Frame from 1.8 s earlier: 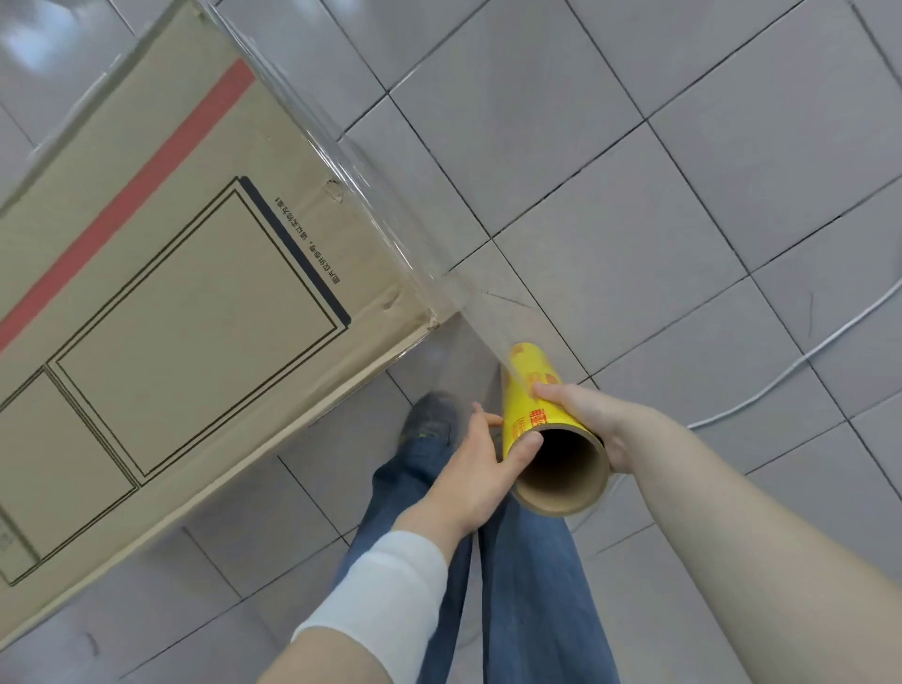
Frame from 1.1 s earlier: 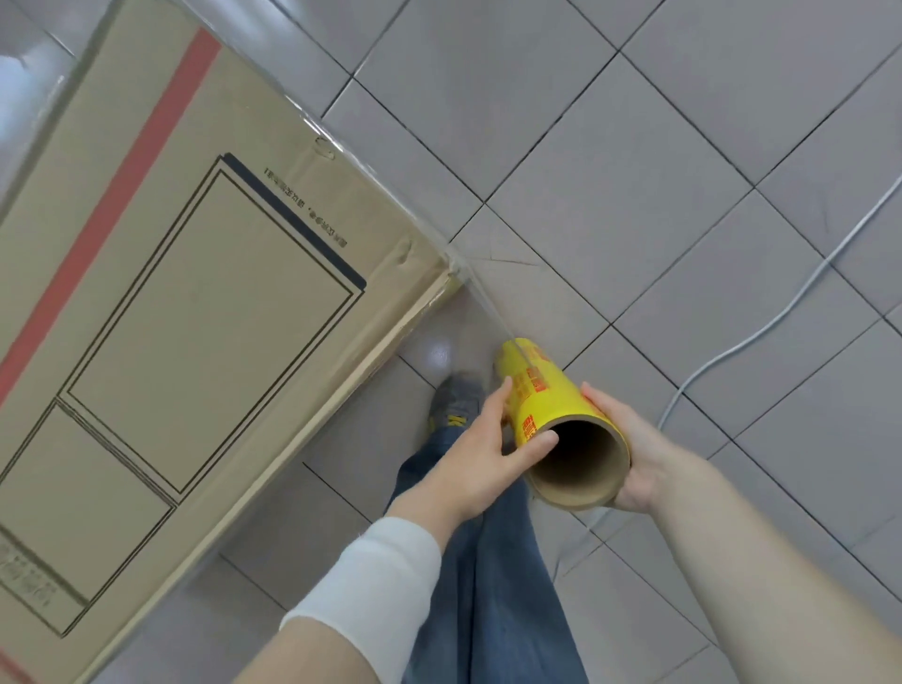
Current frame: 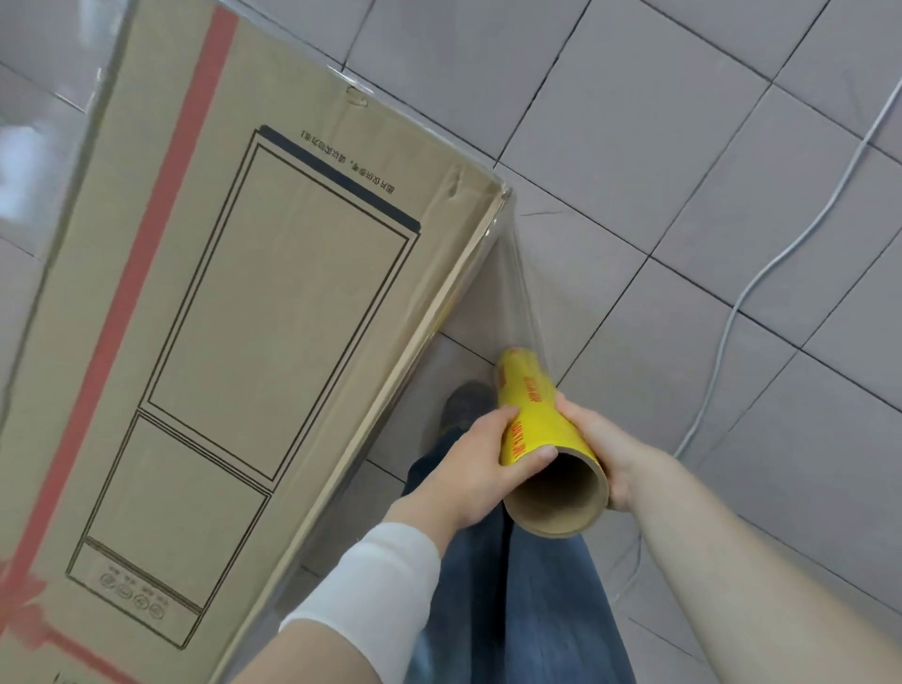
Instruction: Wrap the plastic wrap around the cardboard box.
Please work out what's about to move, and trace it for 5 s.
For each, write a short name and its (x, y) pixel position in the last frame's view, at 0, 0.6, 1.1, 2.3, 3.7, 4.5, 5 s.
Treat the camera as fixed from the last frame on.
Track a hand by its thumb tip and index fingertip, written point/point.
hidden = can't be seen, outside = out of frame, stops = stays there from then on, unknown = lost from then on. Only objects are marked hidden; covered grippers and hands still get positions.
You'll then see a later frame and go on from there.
yellow roll of plastic wrap: (543, 437) (527, 475) (503, 491) (465, 569) (400, 637) (391, 672) outside
left hand: (551, 444)/(519, 395) (527, 501)/(495, 439) (486, 512)/(477, 462) (457, 595)/(440, 531) (383, 682)/(379, 593) outside/(386, 626) outside/(345, 679)
right hand: (546, 392)/(527, 437) (533, 429)/(508, 467) (527, 456)/(490, 491) (473, 513)/(451, 542) (419, 582)/(393, 597) (401, 616)/(385, 633) (395, 645)/(377, 651)

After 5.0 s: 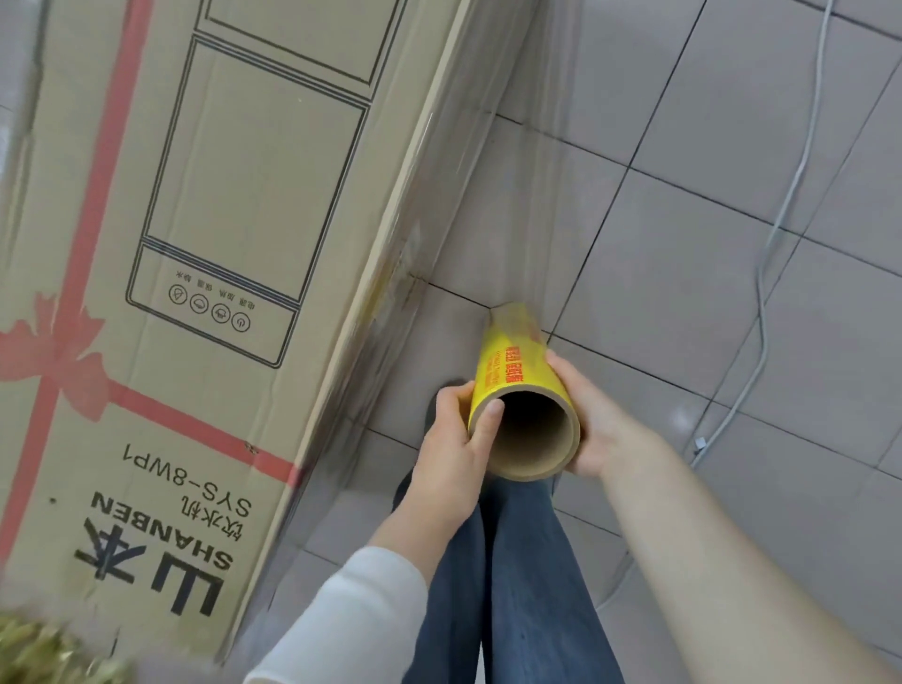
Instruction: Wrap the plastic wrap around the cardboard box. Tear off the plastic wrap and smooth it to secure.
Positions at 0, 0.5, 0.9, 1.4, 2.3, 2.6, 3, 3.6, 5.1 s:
yellow roll of plastic wrap: (520, 391) (510, 420) (484, 453) (476, 468) (466, 507) (448, 495) (407, 473) (377, 460) (335, 452)
left hand: (499, 396)/(484, 377) (487, 431)/(471, 398) (463, 474)/(437, 412) (424, 519)/(426, 511) (414, 581)/(388, 536) (384, 559)/(381, 520) (321, 545)/(330, 543) (302, 555)/(308, 544) (345, 503)/(305, 515)
right hand: (535, 347)/(505, 390) (525, 395)/(488, 425) (476, 430)/(457, 466) (465, 462)/(459, 472) (449, 521)/(435, 549) (417, 509)/(412, 535) (357, 496)/(353, 523) (336, 483)/(360, 495) (367, 490)/(336, 457)

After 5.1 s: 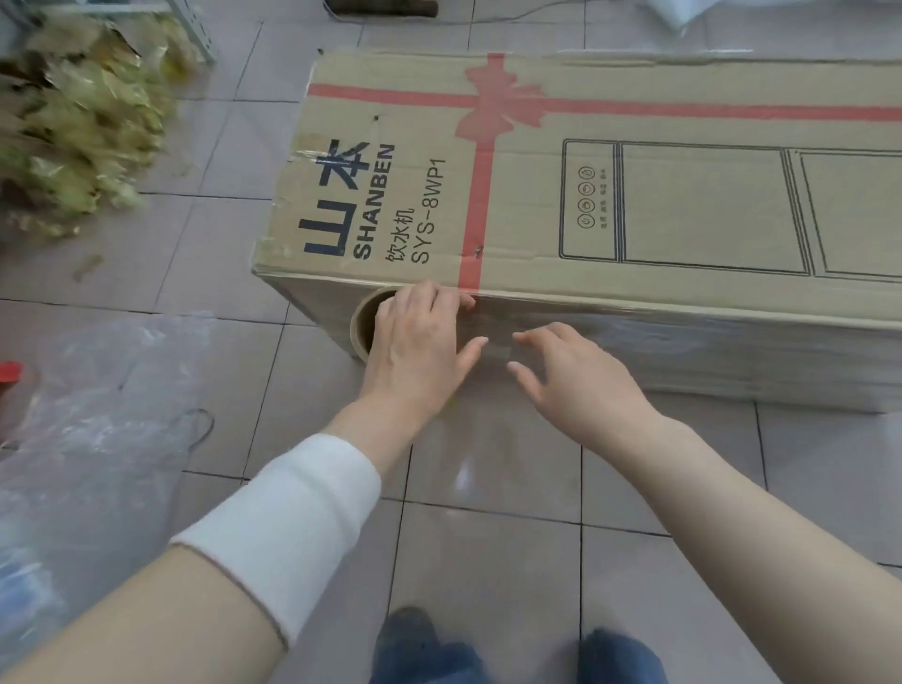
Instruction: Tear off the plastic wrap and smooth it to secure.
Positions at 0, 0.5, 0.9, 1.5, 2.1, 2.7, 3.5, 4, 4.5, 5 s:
clear plastic wrap sheet: (662, 346) (662, 346) (534, 381) (513, 366) (537, 358) (556, 370) (564, 362) (567, 367) (557, 374) (571, 362)
left hand: (474, 338)/(454, 305) (483, 321)/(459, 280) (484, 324)/(472, 317) (483, 320)/(477, 315) (484, 343)/(474, 346) (442, 346)/(446, 358) (475, 357)/(471, 349) (473, 377)/(474, 370) (462, 390)/(461, 387) (462, 420)/(442, 422)
right hand: (504, 353)/(508, 320) (497, 342)/(488, 314) (497, 331)/(501, 303) (486, 322)/(494, 318) (480, 324)/(476, 329) (492, 360)/(491, 355) (535, 382)/(530, 385) (538, 390)/(529, 391) (538, 402)/(533, 404) (467, 418)/(472, 375)

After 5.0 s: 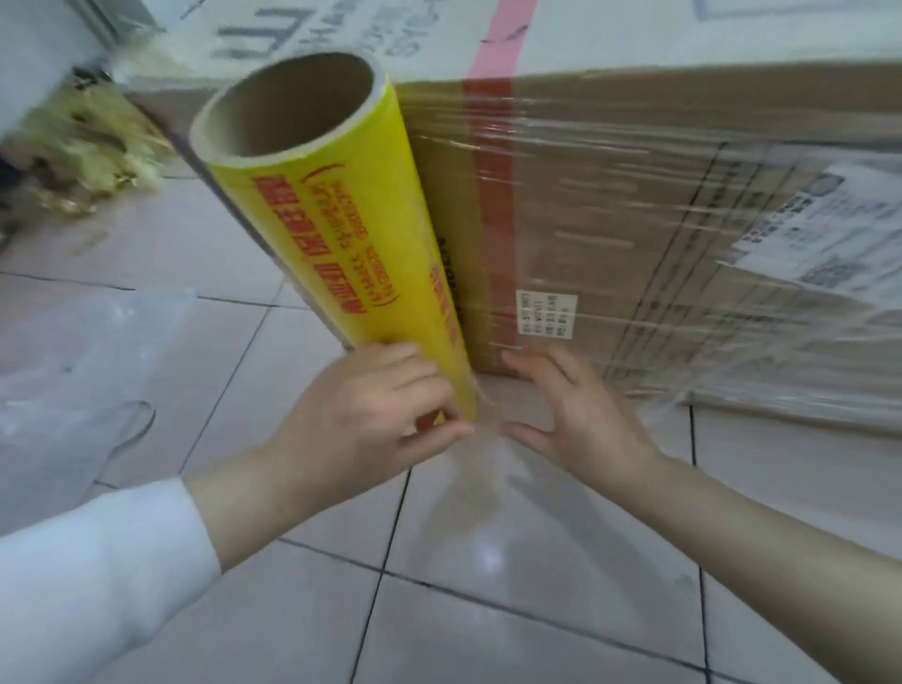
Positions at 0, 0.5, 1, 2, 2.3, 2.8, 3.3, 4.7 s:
yellow roll of plastic wrap: (359, 247) (365, 274) (185, 325) (179, 354) stops
clear plastic wrap sheet: (662, 381) (662, 381) (662, 381) (662, 381) (662, 381) (683, 351) (647, 350) (646, 364)
left hand: (475, 408)/(439, 413) (344, 316)/(307, 251) (152, 341)/(111, 307) (421, 468)/(413, 426) (627, 419)/(615, 382) (711, 379)/(646, 364) (656, 364)/(656, 372) (640, 396)/(660, 388)
right hand: (493, 431)/(507, 360) (395, 379)/(441, 312) (248, 412)/(286, 338) (506, 442)/(490, 375) (747, 553)/(716, 466) (766, 579)/(768, 502) (650, 410)/(652, 394) (608, 429)/(611, 401)

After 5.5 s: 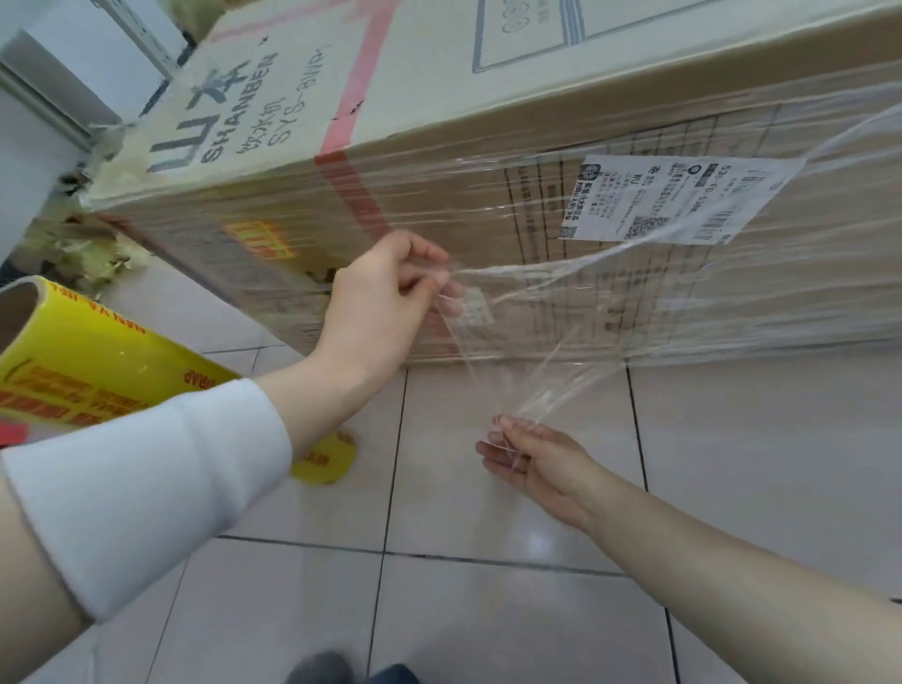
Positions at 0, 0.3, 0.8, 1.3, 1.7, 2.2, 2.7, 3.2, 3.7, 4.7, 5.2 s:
clear plastic wrap sheet: (528, 346) (555, 344) (587, 329) (576, 343) (569, 339) (582, 325) (573, 330) (545, 296) (534, 253) (522, 253) (517, 251)
left hand: (440, 267)/(446, 260) (467, 276)/(452, 293) (431, 212)/(402, 224) (384, 199)/(338, 214) (373, 195)/(341, 210) (418, 189)/(430, 175) (414, 177)/(393, 190) (380, 81)/(358, 104) (393, 104)/(371, 124) (391, 127)/(415, 163) (374, 173)/(420, 160)
right hand: (496, 421)/(491, 423) (481, 417)/(470, 432) (515, 415)/(486, 419) (436, 440)/(399, 443) (449, 435)/(407, 450) (441, 419)/(406, 414) (448, 429)/(412, 421) (451, 412)/(416, 414) (461, 346)/(428, 349) (453, 346)/(450, 356) (464, 346)/(497, 352)

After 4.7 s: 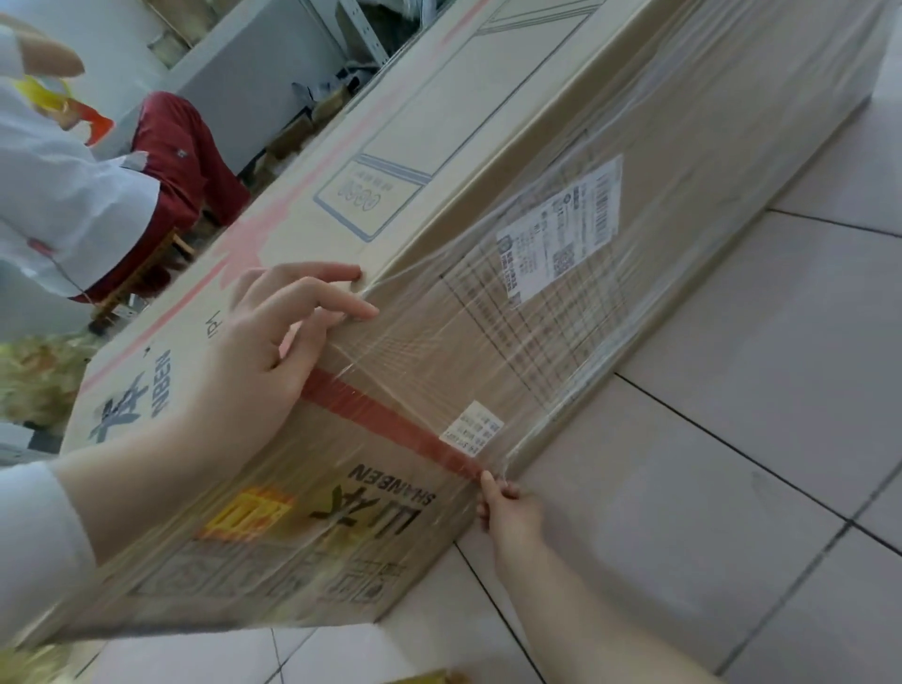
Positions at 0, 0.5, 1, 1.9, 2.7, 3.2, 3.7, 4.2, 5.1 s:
clear plastic wrap sheet: (472, 360) (463, 362) (536, 333) (610, 288) (636, 243) (581, 291) (556, 321) (606, 329) (632, 268)
left hand: (335, 312)/(377, 322) (341, 359)/(372, 323) (482, 324)/(493, 279) (751, 189)/(824, 118) (723, 158)/(770, 99) (636, 246)/(689, 188) (540, 325)/(602, 259) (603, 340)/(660, 266) (715, 192)/(747, 141)
right hand: (483, 481)/(490, 490) (493, 472)/(521, 454) (520, 453)/(564, 442) (602, 327)/(643, 334) (617, 280)/(656, 279) (558, 325)/(605, 322) (532, 357)/(576, 353) (551, 383)/(590, 384) (647, 282)/(657, 286)

